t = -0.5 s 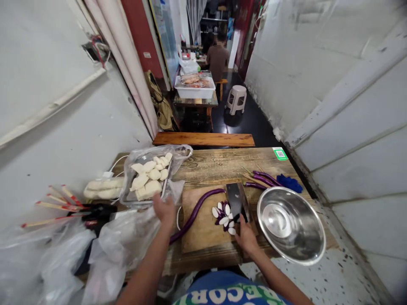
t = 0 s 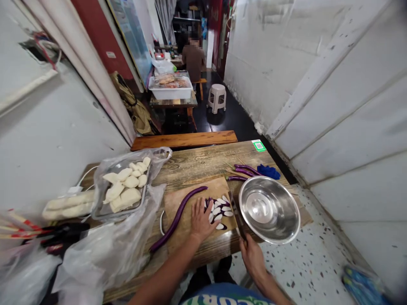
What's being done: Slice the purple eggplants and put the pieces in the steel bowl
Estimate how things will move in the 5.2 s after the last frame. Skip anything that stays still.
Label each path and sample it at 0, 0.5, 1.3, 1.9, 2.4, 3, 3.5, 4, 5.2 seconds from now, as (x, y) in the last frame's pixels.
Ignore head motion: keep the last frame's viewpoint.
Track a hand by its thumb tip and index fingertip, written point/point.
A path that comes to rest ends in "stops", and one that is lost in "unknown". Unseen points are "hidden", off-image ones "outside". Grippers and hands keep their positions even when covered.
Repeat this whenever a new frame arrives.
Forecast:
cleaver: (237, 216) (237, 213) (222, 216) (275, 219) (290, 206) (273, 229) (235, 228) (233, 237) (229, 234)
long curved purple eggplant: (177, 215) (177, 215) (177, 215) (177, 215) (177, 215) (183, 202) (185, 225) (187, 223) (188, 221)
pile of eggplant slices: (219, 211) (220, 209) (214, 205) (265, 199) (268, 204) stops
left hand: (218, 220)/(212, 201) (223, 213)/(218, 199) (223, 209)/(216, 198) (280, 212)/(272, 194) (249, 193)/(251, 187) (201, 190)/(199, 181) (218, 219)/(223, 216) (221, 220)/(225, 219) (222, 221)/(225, 220)
right hand: (242, 238)/(241, 233) (243, 233)/(241, 235) (226, 234)/(228, 240) (278, 240)/(278, 251) (311, 232)/(305, 230) (291, 267)/(289, 273) (251, 249)/(249, 253) (253, 271)/(245, 267) (250, 275)/(243, 268)

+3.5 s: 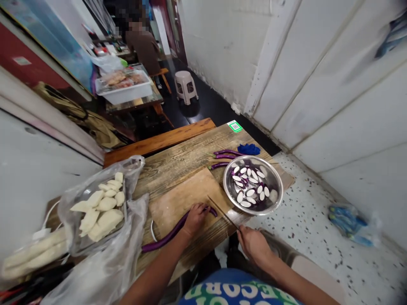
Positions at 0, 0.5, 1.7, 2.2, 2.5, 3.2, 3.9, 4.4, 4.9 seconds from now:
cleaver: (224, 215) (224, 224) (221, 221) (222, 220) (222, 211) (222, 217) (217, 210) (219, 217) (217, 221)
right hand: (240, 231)/(240, 234) (245, 250)/(238, 249) (244, 253)/(237, 250) (243, 250)/(237, 246) (237, 233)/(234, 233) (245, 242)/(241, 240) (232, 223)/(231, 223) (243, 238)/(237, 236) (241, 243)/(236, 241)

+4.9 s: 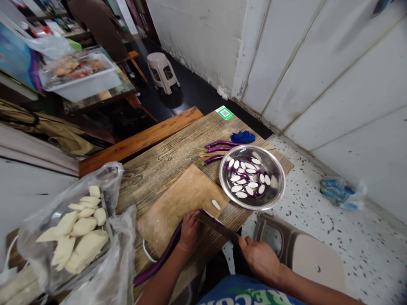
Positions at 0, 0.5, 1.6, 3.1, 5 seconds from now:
cleaver: (218, 227) (217, 223) (215, 220) (203, 213) (203, 220)
long curved purple eggplant: (169, 247) (168, 248) (167, 249) (160, 260) (162, 253)
left hand: (199, 221)/(202, 215) (199, 221)/(203, 216) (197, 223)/(201, 221) (193, 228)/(197, 222) (192, 231)/(196, 224)
right hand: (249, 249)/(242, 247) (247, 245)/(241, 243) (242, 233)/(236, 233) (227, 224)/(225, 224) (231, 226)/(227, 226)

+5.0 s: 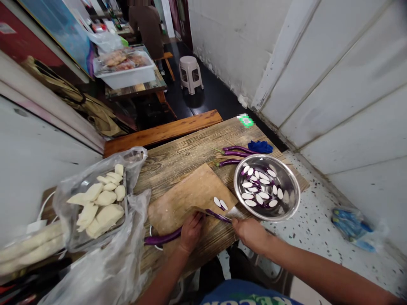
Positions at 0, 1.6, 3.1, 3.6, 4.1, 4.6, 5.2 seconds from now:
cleaver: (213, 215) (279, 199) (316, 219) (319, 213) (295, 227) (224, 214) (216, 219)
long curved purple eggplant: (173, 236) (180, 218) (185, 222) (185, 222) (173, 227) (174, 208) (175, 208)
left hand: (200, 224)/(205, 218) (213, 194)/(215, 192) (240, 219)/(242, 209) (254, 210)/(253, 202) (189, 207)/(183, 199) (191, 208)/(199, 199) (196, 212)/(202, 208)
right hand: (240, 227)/(235, 226) (294, 219)/(293, 219) (351, 254)/(349, 243) (349, 252)/(346, 244) (314, 253)/(312, 247) (239, 239)/(237, 234) (241, 250)/(233, 237)

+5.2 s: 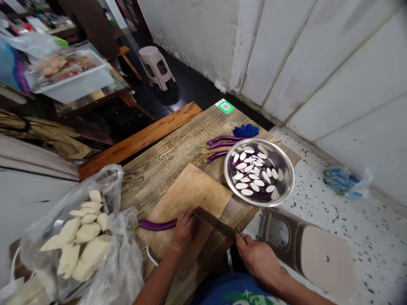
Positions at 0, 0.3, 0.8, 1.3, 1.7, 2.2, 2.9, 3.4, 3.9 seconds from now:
cleaver: (215, 223) (215, 225) (219, 226) (210, 211) (213, 223) (216, 224) (202, 209) (210, 219) (195, 207)
long curved purple eggplant: (167, 225) (171, 222) (171, 221) (170, 222) (167, 223) (165, 223) (163, 224) (161, 226) (158, 228)
right hand: (247, 249)/(236, 237) (250, 252)/(237, 238) (250, 253)/(241, 245) (232, 225)/(229, 227) (248, 247)/(239, 244) (248, 243)/(242, 244) (224, 224)/(223, 225) (235, 232)/(235, 235) (215, 217)/(218, 220)

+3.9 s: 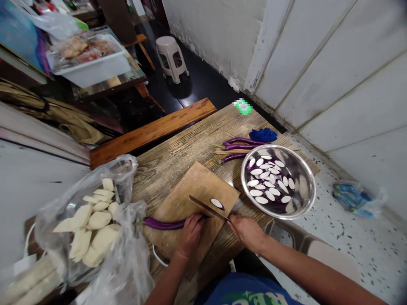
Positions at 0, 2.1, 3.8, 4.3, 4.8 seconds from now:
cleaver: (209, 208) (202, 214) (202, 206) (214, 223) (191, 211)
long curved purple eggplant: (171, 225) (173, 223) (169, 229) (168, 229) (162, 232)
left hand: (199, 225)/(206, 221) (198, 225)/(203, 222) (194, 230)/(198, 226) (192, 231)/(196, 228) (184, 236)/(187, 228)
right hand: (230, 222)/(231, 225) (232, 227)/(231, 226) (222, 219)/(226, 220) (234, 229)/(238, 232) (211, 222)/(214, 222)

